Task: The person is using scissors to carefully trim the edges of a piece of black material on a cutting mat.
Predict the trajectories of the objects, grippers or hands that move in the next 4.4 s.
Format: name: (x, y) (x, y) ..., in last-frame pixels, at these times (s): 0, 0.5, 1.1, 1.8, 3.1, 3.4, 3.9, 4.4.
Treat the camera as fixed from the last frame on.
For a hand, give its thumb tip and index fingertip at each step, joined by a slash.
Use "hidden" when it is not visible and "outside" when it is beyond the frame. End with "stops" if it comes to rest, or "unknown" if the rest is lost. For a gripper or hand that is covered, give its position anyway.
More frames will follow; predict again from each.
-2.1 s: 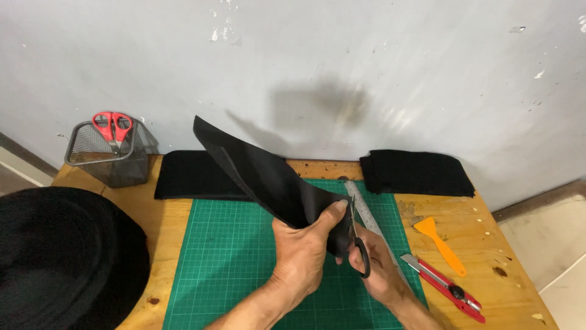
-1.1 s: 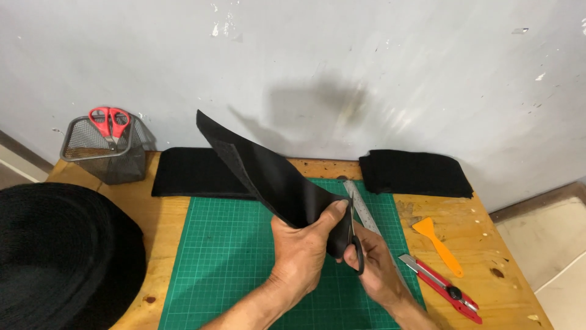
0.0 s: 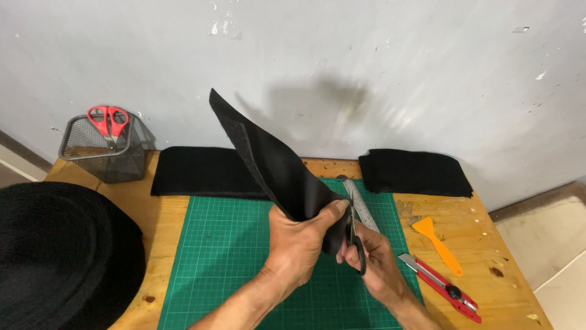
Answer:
black fabric strip: (277, 171) (281, 168) (286, 158) (291, 152) (221, 157) (253, 166) (287, 187) (247, 180)
black-handled scissors: (353, 231) (354, 231) (352, 233) (349, 232) (372, 214) (406, 217) (419, 198) (362, 167)
left hand: (343, 201)/(334, 215) (345, 201)/(336, 216) (343, 205)/(325, 216) (337, 207)/(318, 214) (309, 168)/(289, 188) (336, 192)/(319, 180) (358, 215)/(346, 217) (309, 176)/(285, 161)
right hand: (348, 249)/(344, 260) (350, 250)/(343, 259) (349, 252)/(345, 263) (345, 255)/(349, 265) (367, 231)/(365, 250) (385, 232)/(371, 217) (394, 212)/(411, 202) (341, 186)/(355, 170)

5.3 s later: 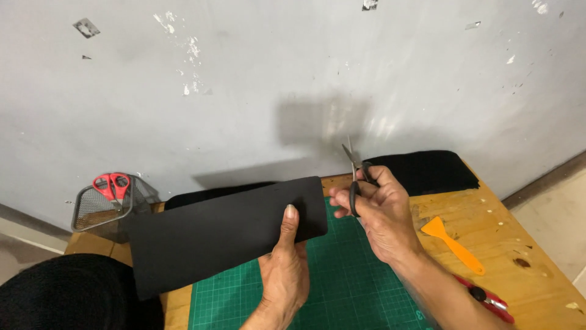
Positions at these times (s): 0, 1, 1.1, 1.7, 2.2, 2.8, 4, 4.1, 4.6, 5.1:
black fabric strip: (229, 232) (321, 259) (321, 260) (299, 278) (314, 287) (312, 294) (314, 298) (316, 298) (312, 298) (305, 295)
black-handled scissors: (356, 176) (357, 178) (355, 181) (343, 208) (337, 233) (333, 238) (328, 244) stops
left hand: (294, 208)/(272, 192) (325, 223)/(326, 215) (329, 222)/(331, 210) (299, 205)/(298, 200) (317, 212)/(304, 221) (320, 215)/(313, 228) (314, 214)/(302, 218) stops
right hand: (337, 196)/(353, 177) (337, 204)/(358, 181) (335, 205)/(358, 183) (330, 224)/(330, 234) (330, 252)/(333, 256) (328, 258)/(319, 259) (321, 263)/(315, 264) (321, 260)/(315, 262) (320, 262)/(320, 271) (322, 263)/(325, 270)

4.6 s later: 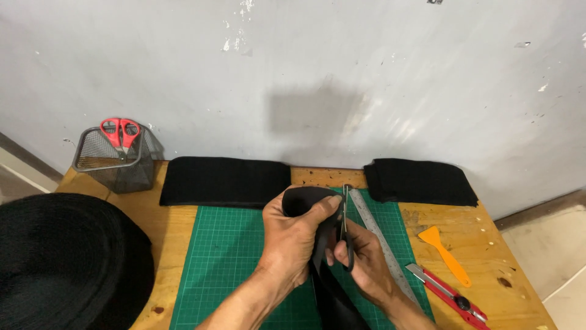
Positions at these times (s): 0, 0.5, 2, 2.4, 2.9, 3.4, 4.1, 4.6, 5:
black fabric strip: (323, 278) (316, 274) (284, 267) (275, 266) (269, 266) (293, 249) (321, 243) (331, 257) (327, 262)
black-handled scissors: (345, 227) (344, 229) (338, 233) (337, 233) (346, 227) (375, 208) (436, 160) (413, 169) (382, 174)
left hand: (338, 197)/(324, 206) (335, 198)/(325, 202) (328, 206)/(320, 199) (322, 208)/(320, 202) (320, 207)/(318, 201) (317, 183)/(312, 187) (318, 177)/(322, 183) (344, 201)/(351, 203) (345, 210)/(338, 223)
right hand: (338, 244)/(328, 255) (338, 246)/(333, 254) (337, 251)/(341, 264) (337, 256)/(338, 265) (350, 242)/(345, 257) (364, 227)/(350, 223) (409, 162)/(421, 162) (384, 188)/(406, 170) (368, 199)/(387, 175)

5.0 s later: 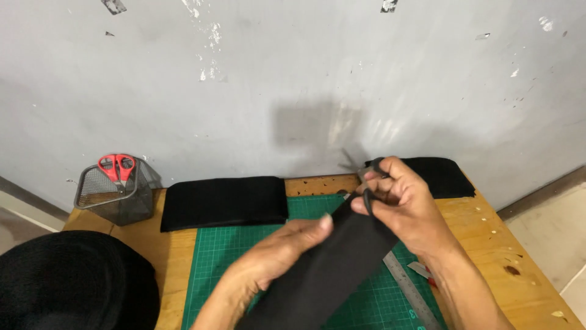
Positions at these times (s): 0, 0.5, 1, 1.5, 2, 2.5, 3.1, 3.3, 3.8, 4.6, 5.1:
black fabric strip: (320, 270) (276, 208) (236, 206) (197, 202) (207, 206) (208, 203) (213, 201) (218, 202) (217, 207) (211, 207) (209, 203)
black-handled scissors: (363, 179) (363, 179) (344, 190) (340, 210) (322, 226) (325, 225) (328, 227) stops
left hand: (329, 218)/(330, 231) (337, 267)/(324, 184) (326, 207)/(324, 205) (297, 196)/(289, 197) (302, 197)/(295, 200) (306, 198)/(298, 212) (306, 200)/(301, 215) (309, 199)/(302, 222) (309, 201)/(301, 228) (310, 203)/(298, 222) (310, 202)/(299, 226)
right hand: (354, 204)/(369, 178) (342, 201)/(368, 182) (331, 210)/(343, 196) (330, 225)/(329, 236) (314, 246)/(293, 214) (319, 240)/(296, 211) (315, 242)/(299, 228) (324, 245)/(296, 225) (324, 245)/(300, 227) (322, 247)/(298, 223) (321, 249)/(299, 214)

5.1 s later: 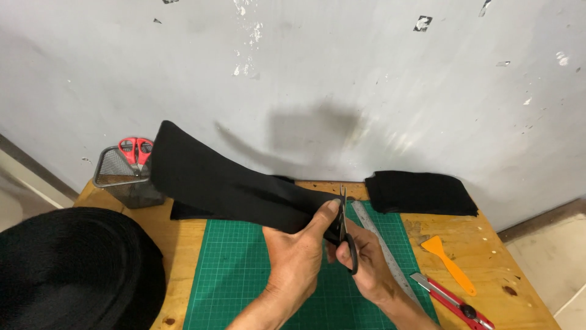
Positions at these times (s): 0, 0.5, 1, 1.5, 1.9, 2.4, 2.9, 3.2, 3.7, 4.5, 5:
black fabric strip: (238, 191) (244, 180) (250, 169) (261, 155) (265, 154) (267, 150) (273, 150) (272, 150) (272, 150) (240, 194) (214, 177)
black-handled scissors: (344, 230) (344, 229) (344, 228) (341, 228) (339, 230) (336, 231) (337, 233) (336, 233) (338, 234) (399, 171) (339, 210)
left hand: (334, 200)/(323, 222) (333, 198)/(324, 221) (334, 198)/(324, 216) (331, 200)/(326, 209) (329, 203)/(319, 207) (323, 205)/(316, 202) (323, 209)/(315, 204) (322, 210)/(312, 206) (319, 209)/(309, 205) (333, 199)/(326, 198) (312, 185)/(298, 185)
right hand: (340, 246)/(317, 213) (338, 244)/(318, 240) (339, 243)/(332, 254) (338, 244)/(337, 259) (337, 249)/(340, 264) (333, 251)/(341, 263) (336, 251)/(338, 264) (337, 252)/(339, 264) (333, 249)/(346, 266) (370, 183)/(389, 176) (338, 222)/(335, 243)

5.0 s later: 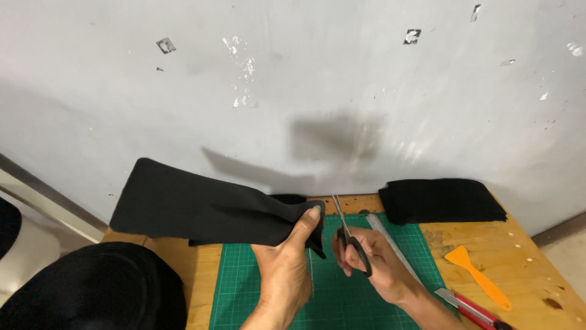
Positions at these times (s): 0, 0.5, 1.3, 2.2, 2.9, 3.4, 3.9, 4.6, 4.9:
black fabric strip: (220, 209) (231, 201) (232, 197) (232, 200) (254, 240) (235, 231) (239, 229) (245, 226) (236, 220)
black-handled scissors: (346, 232) (341, 237) (341, 236) (338, 236) (425, 180) (343, 231) (339, 236) (344, 231) (343, 232)
left hand: (316, 209)/(303, 210) (320, 210)/(313, 215) (320, 211)/(312, 218) (317, 208)/(312, 216) (335, 217)/(313, 201) (313, 207)/(287, 198) (320, 211)/(303, 205) (325, 213)/(311, 210) (319, 209)/(301, 205)
right hand: (345, 245)/(346, 265) (337, 252)/(342, 269) (339, 249)/(345, 267) (337, 250)/(339, 268) (386, 198)/(398, 192) (335, 242)/(346, 258) (328, 246)/(336, 260) (337, 242)/(345, 261) (340, 245)/(341, 262)

